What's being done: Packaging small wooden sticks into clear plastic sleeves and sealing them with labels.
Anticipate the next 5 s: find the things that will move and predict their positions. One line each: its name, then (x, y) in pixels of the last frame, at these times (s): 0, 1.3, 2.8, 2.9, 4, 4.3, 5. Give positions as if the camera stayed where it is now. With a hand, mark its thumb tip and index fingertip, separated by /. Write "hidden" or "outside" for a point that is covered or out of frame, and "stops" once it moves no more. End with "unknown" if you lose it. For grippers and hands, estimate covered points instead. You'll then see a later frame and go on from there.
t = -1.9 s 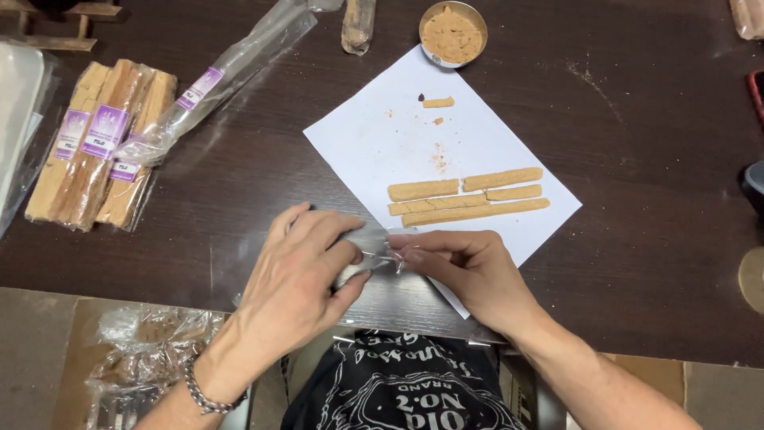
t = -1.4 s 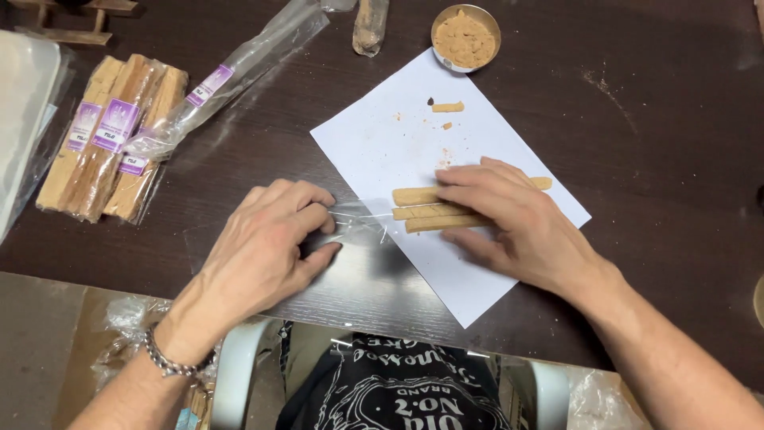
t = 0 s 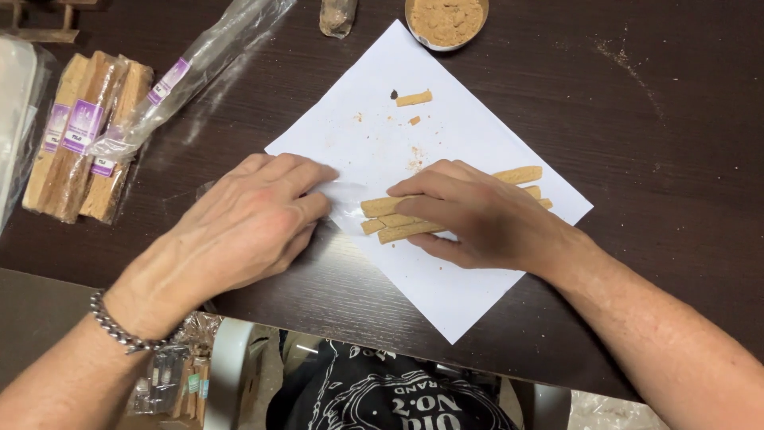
clear plastic sleeve: (286, 209) (286, 222) (290, 227) (290, 227) (296, 224) stops
bunch of thin tan wooden sticks: (455, 204) (449, 202) (447, 203) (447, 204) (443, 206) (441, 206) (429, 215)
left hand: (311, 224)/(314, 210) (346, 228)/(335, 224) (381, 265)/(369, 237) (380, 251)/(367, 240) (366, 166)/(387, 156) (363, 165)/(389, 153) (371, 177)/(386, 163)
right hand: (411, 237)/(400, 216) (400, 227)/(401, 207) (398, 229)/(413, 207) (399, 226)/(411, 207) (432, 234)/(421, 187) (433, 232)/(421, 191) (441, 243)/(443, 169)

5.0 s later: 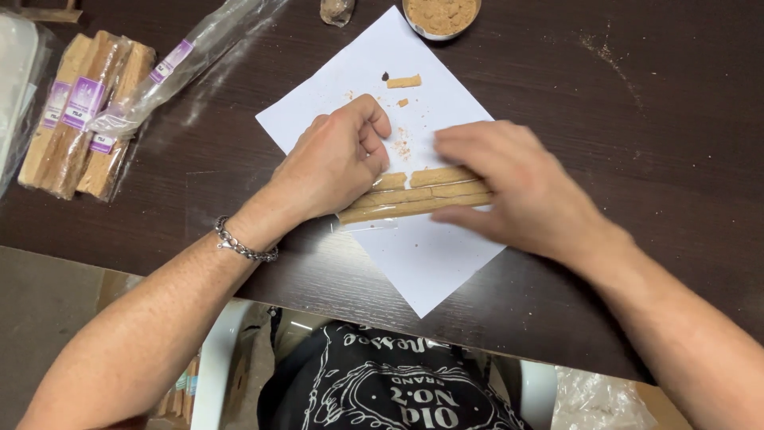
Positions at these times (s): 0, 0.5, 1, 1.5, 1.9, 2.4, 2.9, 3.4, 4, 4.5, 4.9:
clear plastic sleeve: (298, 203) (304, 199) (315, 193) (322, 188) (327, 187) (339, 183) (337, 172) (340, 164) (348, 165) (336, 157) (322, 152)
bunch of thin tan wooden sticks: (424, 195) (420, 196) (404, 193) (392, 191) (376, 185) (355, 181) (338, 171) (333, 157) (334, 158) (324, 152) (310, 146)
left hand: (368, 158)/(383, 145) (376, 160)/(389, 149) (382, 158)/(398, 147) (385, 159)/(408, 149) (391, 150)/(405, 145) (394, 154)/(418, 144) (410, 155)/(419, 147) (430, 165)/(434, 160) (339, 223)/(342, 218) (439, 300)/(414, 270) (403, 272)/(404, 244)
right hand: (434, 223)/(438, 149) (452, 215)/(442, 183) (432, 214)/(426, 181) (428, 213)/(424, 197) (456, 228)/(455, 178) (435, 216)/(436, 192) (427, 197)/(453, 165) (427, 167)/(421, 113) (413, 226)/(405, 130) (395, 215)/(392, 135) (397, 197)/(396, 135)

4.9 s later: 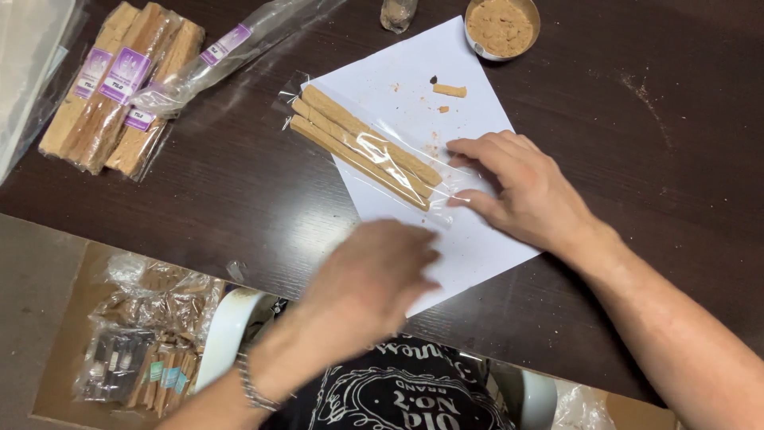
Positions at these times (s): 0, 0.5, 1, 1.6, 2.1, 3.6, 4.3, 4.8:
clear plastic sleeve: (375, 155) (381, 160) (396, 207) (389, 211) (384, 209) (393, 208) stops
bunch of thin tan wooden sticks: (364, 148) (371, 154) (391, 210) (384, 212) (379, 209) (386, 206) (385, 197) (384, 200)
left hand: (444, 282)/(441, 254) (353, 118)/(361, 95) (331, 164)/(340, 151) (277, 174)/(284, 166) (281, 195)/(286, 187) (316, 225)/(295, 225) (290, 220)/(308, 214) (320, 225)/(299, 228)
right hand: (445, 208)/(450, 147) (448, 186)/(467, 193) (485, 236)/(489, 219) (500, 214)/(465, 225) (519, 221)/(471, 231) (467, 249)/(468, 241) (457, 261)/(450, 224) (413, 247)/(400, 228)

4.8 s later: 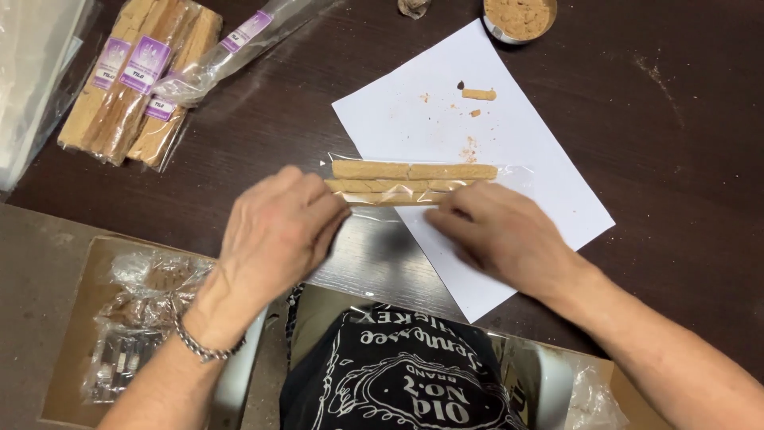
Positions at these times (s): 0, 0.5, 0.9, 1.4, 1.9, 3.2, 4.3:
clear plastic sleeve: (424, 188) (424, 182) (423, 182) (417, 184) (417, 185) (416, 182) (399, 168)
bunch of thin tan wooden sticks: (412, 184) (411, 176) (411, 177) (409, 179) (407, 180) (404, 178) (391, 167)
left hand: (350, 210)/(328, 215) (350, 212)/(335, 215) (347, 211)/(328, 225) (324, 215)/(327, 229) (324, 213)/(329, 226) (327, 206)/(322, 215) (341, 176)/(324, 183)
right hand: (440, 231)/(427, 212) (423, 221)/(408, 206) (485, 219)/(468, 199) (495, 208)/(495, 184) (496, 206)/(489, 181) (450, 219)/(457, 218) (449, 183)/(461, 190)

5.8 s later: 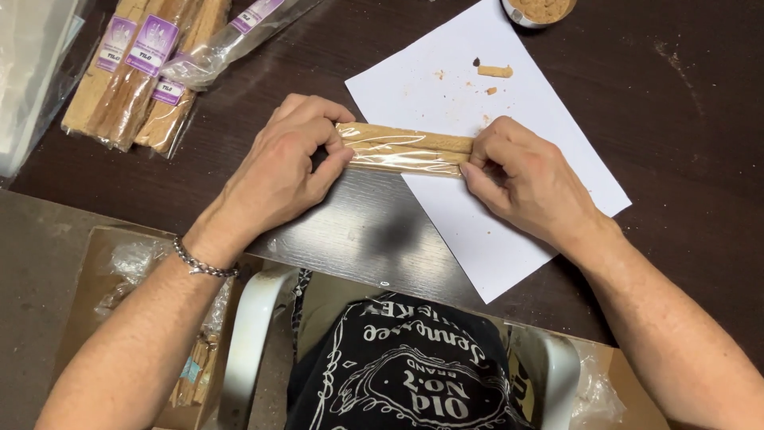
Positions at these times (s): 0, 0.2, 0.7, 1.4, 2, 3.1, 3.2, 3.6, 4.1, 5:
clear plastic sleeve: (412, 152) (413, 152) (426, 153) (413, 152) (423, 151) (436, 153) stops
bunch of thin tan wooden sticks: (406, 150) (407, 150) (416, 150) (403, 150) (414, 150) (425, 153) stops
small piece of clear tape: hidden hidden hidden hidden hidden (388, 325) (397, 333) (381, 168) (373, 153) (368, 150)
left hand: (349, 151)/(331, 163) (349, 150)/(331, 163) (348, 149)/(331, 164) (346, 149)/(327, 161) (316, 136)/(313, 120) (380, 315)/(389, 337) (391, 327)/(397, 352) (383, 168)/(350, 193) (374, 151)/(338, 177) (377, 155)/(293, 160)
right hand: (465, 166)/(482, 172) (468, 166)/(483, 172) (425, 206)/(405, 203) (421, 249)/(384, 164) (422, 229)/(390, 164) (428, 226)/(398, 165) stops

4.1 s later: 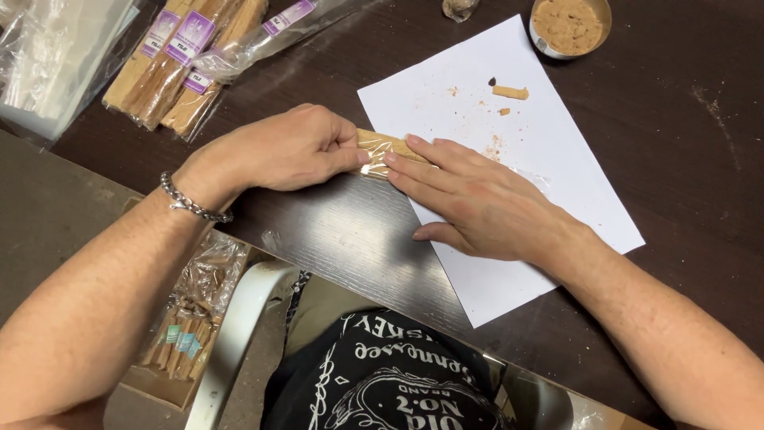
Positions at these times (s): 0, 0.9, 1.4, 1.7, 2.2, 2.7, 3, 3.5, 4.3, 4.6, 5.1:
clear plastic sleeve: (436, 164) (437, 164) (434, 164) (432, 164) (429, 170) (432, 176) (429, 175) (426, 174) (391, 189) (397, 189) (383, 183)
bunch of thin tan wooden sticks: (425, 161) (425, 162) (422, 162) (421, 162) (418, 167) (420, 173) (419, 171) (416, 170) (387, 184) (388, 182) (379, 179)
white sheet of paper: (500, 168) (500, 168) (500, 168) (500, 168) (500, 168) (500, 168) (500, 168) (500, 168) (458, 217) (464, 218) (464, 218)
left hand: (372, 156)/(333, 177) (375, 161)/(293, 154) (352, 206)/(388, 168) (356, 221)/(391, 166) (331, 227)/(402, 169) (346, 214)/(390, 159) (343, 209)/(384, 160) (372, 212)/(383, 153) (441, 256)/(437, 267) (441, 260)/(440, 272) (440, 250)/(440, 265)
right hand: (414, 237)/(390, 174) (416, 236)/(393, 175) (412, 236)/(391, 172) (413, 234)/(390, 173) (465, 197)/(447, 136) (517, 239)/(504, 204) (507, 237)/(505, 204) (518, 224)/(514, 213) (451, 272)/(453, 272) (492, 267)/(481, 244) (440, 227)/(444, 235)

